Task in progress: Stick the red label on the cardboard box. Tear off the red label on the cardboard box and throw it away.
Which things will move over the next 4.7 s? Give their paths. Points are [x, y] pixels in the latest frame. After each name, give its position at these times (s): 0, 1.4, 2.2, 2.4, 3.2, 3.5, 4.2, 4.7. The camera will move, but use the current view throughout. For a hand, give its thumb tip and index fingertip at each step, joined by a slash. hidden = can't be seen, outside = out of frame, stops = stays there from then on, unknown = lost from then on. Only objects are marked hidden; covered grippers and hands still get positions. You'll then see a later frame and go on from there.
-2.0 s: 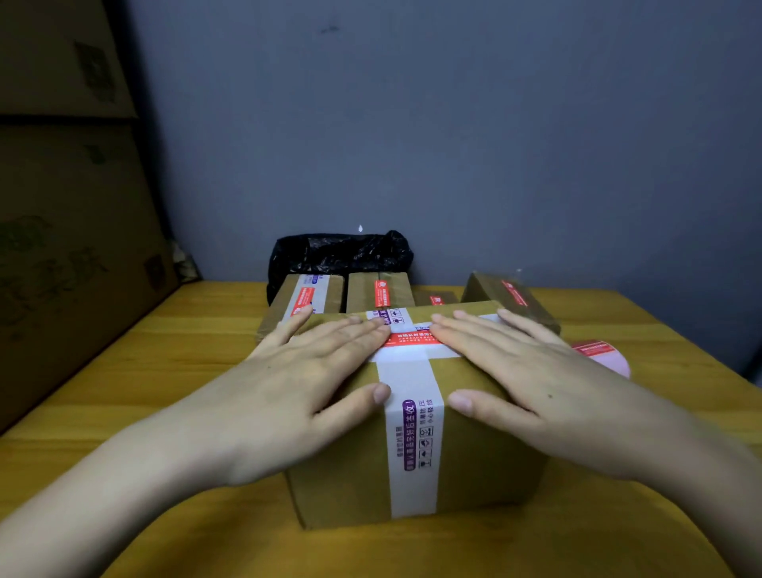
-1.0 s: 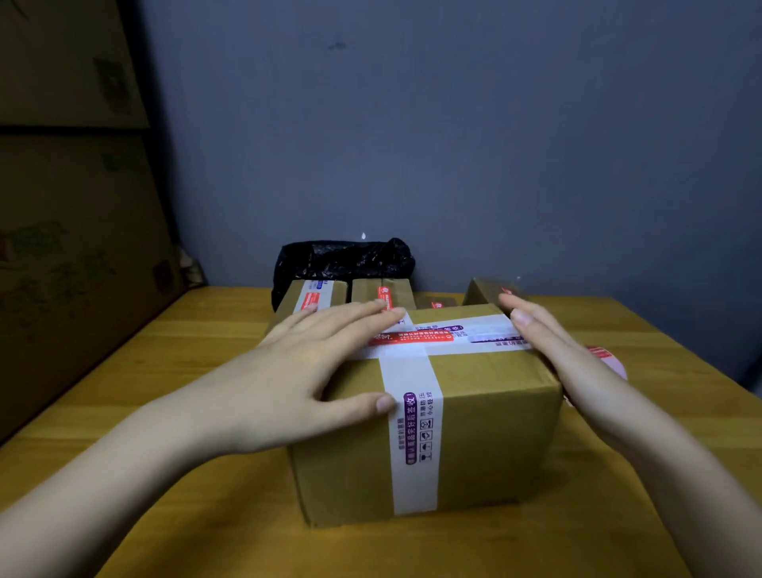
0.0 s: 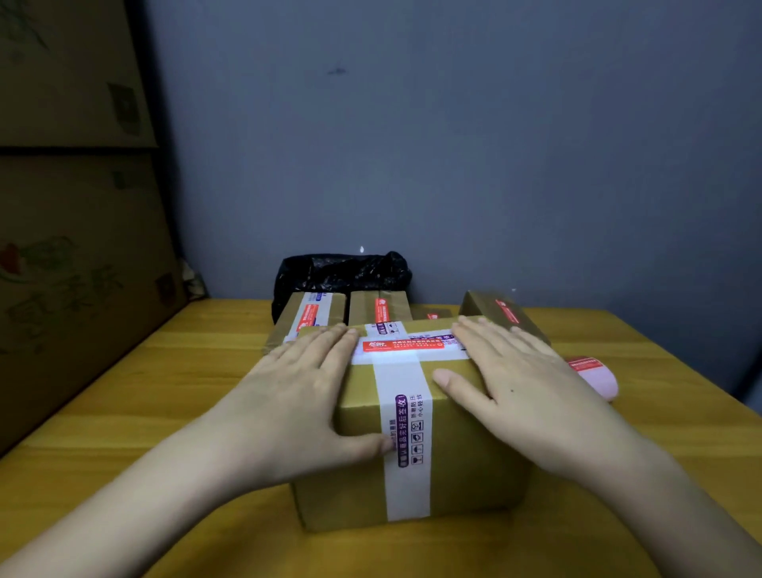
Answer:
large cardboard box with white and purple tape: [411, 423] [399, 399] [375, 384] [383, 383] [487, 411] [472, 455] [443, 456] [432, 466]
red label: hidden hidden hidden hidden hidden [494, 363] [458, 404] [456, 406]
left hand: [407, 443]/[372, 309] [363, 355]/[370, 302] [283, 400]/[347, 369] [288, 397]/[352, 368] [305, 308]/[323, 272] [381, 471]/[372, 290] [338, 572]/[403, 408] [340, 576]/[389, 410]
right hand: [430, 364]/[441, 307] [576, 274]/[535, 257] [472, 418]/[469, 297] [493, 430]/[475, 295] [495, 541]/[544, 278] [467, 565]/[456, 368] [446, 567]/[417, 417] [494, 418]/[501, 383]

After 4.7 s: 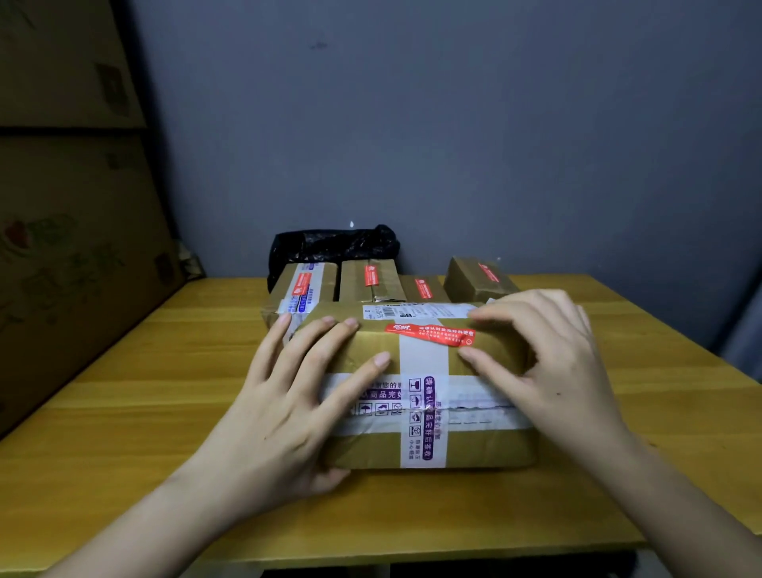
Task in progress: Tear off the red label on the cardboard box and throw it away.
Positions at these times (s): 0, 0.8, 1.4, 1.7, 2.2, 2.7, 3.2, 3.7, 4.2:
red label: [432, 335] [422, 346] [423, 340] [422, 338] [421, 335] [426, 333] [430, 331] [431, 340] [431, 376]
left hand: [339, 483]/[375, 344] [339, 486]/[370, 356] [340, 478]/[369, 348] [339, 477]/[366, 344] [343, 478]/[373, 346] [345, 482]/[375, 344] [345, 489]/[375, 348] [353, 490]/[381, 365] [365, 461]/[376, 378]
right hand: [463, 341]/[471, 315] [456, 345]/[454, 336] [452, 335]/[454, 334] [454, 336]/[455, 341] [464, 329]/[463, 336] [466, 323]/[468, 328] [431, 321]/[456, 313] [419, 335]/[449, 318] [421, 375]/[447, 350]

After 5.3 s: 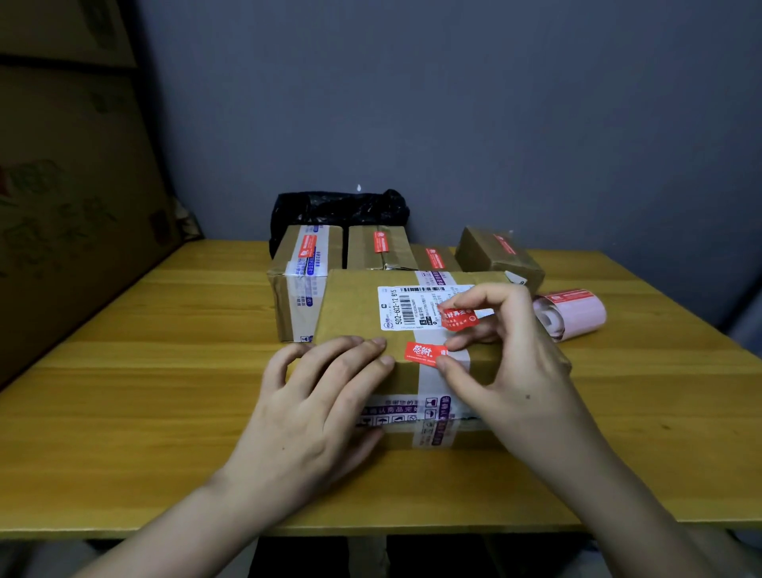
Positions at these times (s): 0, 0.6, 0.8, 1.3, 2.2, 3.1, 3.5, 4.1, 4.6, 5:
red label: [441, 340] [435, 336] [436, 335] [432, 331] [439, 237] [424, 194] [415, 197] [415, 203] [407, 192] [408, 190]
left hand: [382, 417]/[382, 349] [383, 419]/[383, 347] [386, 417]/[384, 346] [385, 422]/[385, 346] [412, 253]/[414, 230] [408, 196]/[401, 177] [418, 199]/[409, 184] [406, 209]/[407, 207] [403, 194]/[407, 198] [402, 187]/[409, 188]
right hand: [433, 356]/[454, 310] [436, 342]/[448, 304] [430, 336]/[445, 294] [423, 333]/[438, 281] [429, 240]/[461, 197] [422, 196]/[433, 180] [417, 198]/[425, 185] [420, 200]/[414, 177] [427, 170]/[417, 162] [402, 189]/[403, 187]

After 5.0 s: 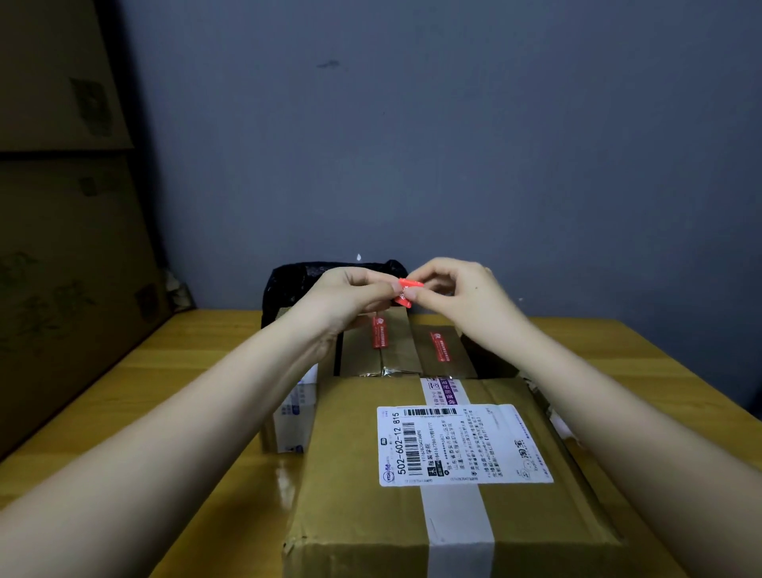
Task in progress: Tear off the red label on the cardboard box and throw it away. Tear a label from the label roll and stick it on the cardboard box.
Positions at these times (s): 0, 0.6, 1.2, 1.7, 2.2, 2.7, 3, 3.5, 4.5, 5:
red label: [407, 291] [394, 286] [341, 257] hidden hidden hidden hidden hidden hidden hidden
roll of red labels: [562, 423] [562, 423] [562, 423] [562, 423] [562, 423] [593, 415] [598, 420] [614, 426] [608, 437] [603, 440]
left hand: [401, 288]/[408, 290] [390, 281]/[390, 275] [335, 252]/[334, 249] [318, 263]/[322, 270] [490, 251]/[470, 266] [607, 345]/[602, 345] [615, 360]/[615, 358] [614, 420]/[614, 375] [617, 402]/[622, 389] [620, 398]/[621, 387]
right hand: [401, 290]/[402, 287] [403, 282]/[392, 285] [369, 248]/[371, 248] [410, 266]/[406, 271] [532, 291]/[526, 299] [596, 387]/[622, 378] [608, 403]/[621, 400] [636, 413]/[635, 408] [646, 407]/[647, 393] [638, 404]/[643, 390]

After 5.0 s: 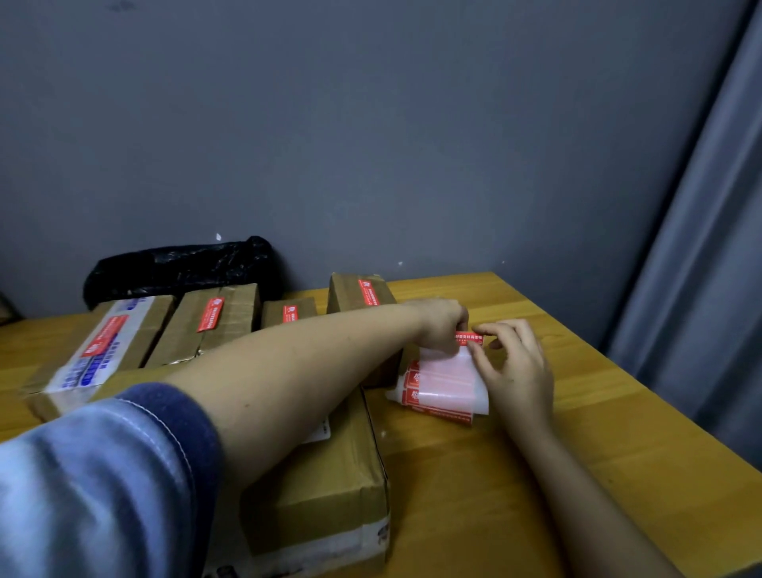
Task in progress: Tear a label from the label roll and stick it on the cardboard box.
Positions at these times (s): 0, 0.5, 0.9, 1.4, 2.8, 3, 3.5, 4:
roll of red labels: [442, 384] [440, 386] [440, 388] [442, 388] [451, 400] [455, 403] [453, 404] [459, 392]
red label: [469, 338] [470, 340] [464, 337] [466, 334] [467, 328] [467, 328] [469, 328] [484, 327]
left hand: [457, 342]/[461, 331] [461, 342]/[456, 336] [465, 335]/[458, 333] [467, 326]/[458, 322] [440, 344]/[476, 309] [441, 341]/[477, 313] [451, 337]/[465, 311] [444, 342]/[460, 302]
right hand: [471, 344]/[474, 331] [472, 344]/[478, 332] [475, 343]/[480, 339] [475, 340]/[476, 340] [486, 331]/[488, 329] [486, 332]/[489, 330] [493, 334]/[493, 330] [511, 336]/[511, 333]

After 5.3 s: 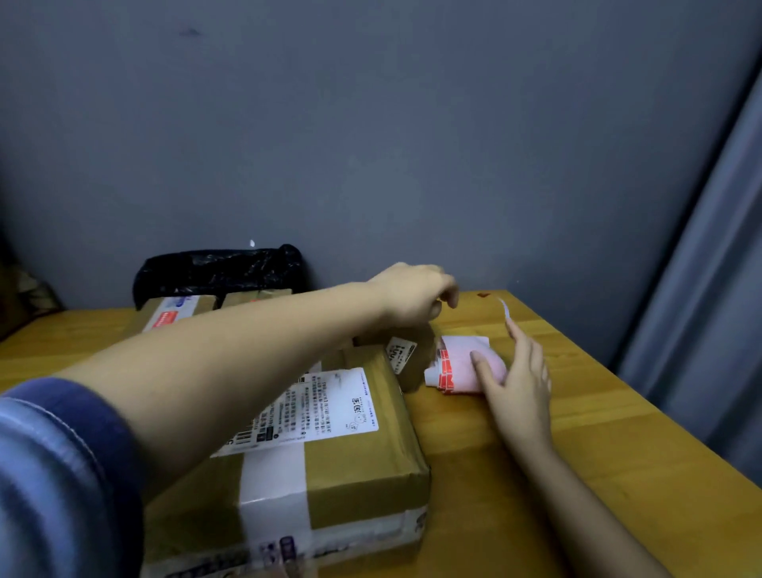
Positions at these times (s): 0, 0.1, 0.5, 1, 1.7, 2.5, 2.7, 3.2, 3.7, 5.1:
large cardboard box with white and purple tape: [286, 465] [286, 465] [286, 465] [286, 465] [286, 465] [300, 473] [300, 445] [281, 471] [272, 469] [272, 469]
red label: [500, 304] [495, 297] [436, 292] [355, 336] [373, 360] [411, 290] [398, 278] [347, 295] [335, 270] [263, 340]
left hand: [437, 296]/[456, 296] [433, 291]/[439, 293] [429, 314]/[407, 280] [317, 316]/[308, 332] [109, 489]/[114, 404] [98, 466]/[144, 357] [79, 408]/[169, 315] [133, 375]/[171, 349] [139, 334]/[151, 333] [223, 303]/[204, 328]
right hand: [476, 352]/[508, 318] [497, 338]/[516, 315] [463, 292]/[465, 296] [396, 341]/[398, 342] [382, 468]/[389, 395] [373, 409]/[421, 304] [402, 333]/[409, 283] [361, 310]/[350, 315] [362, 292]/[355, 281] [278, 319]/[303, 334]

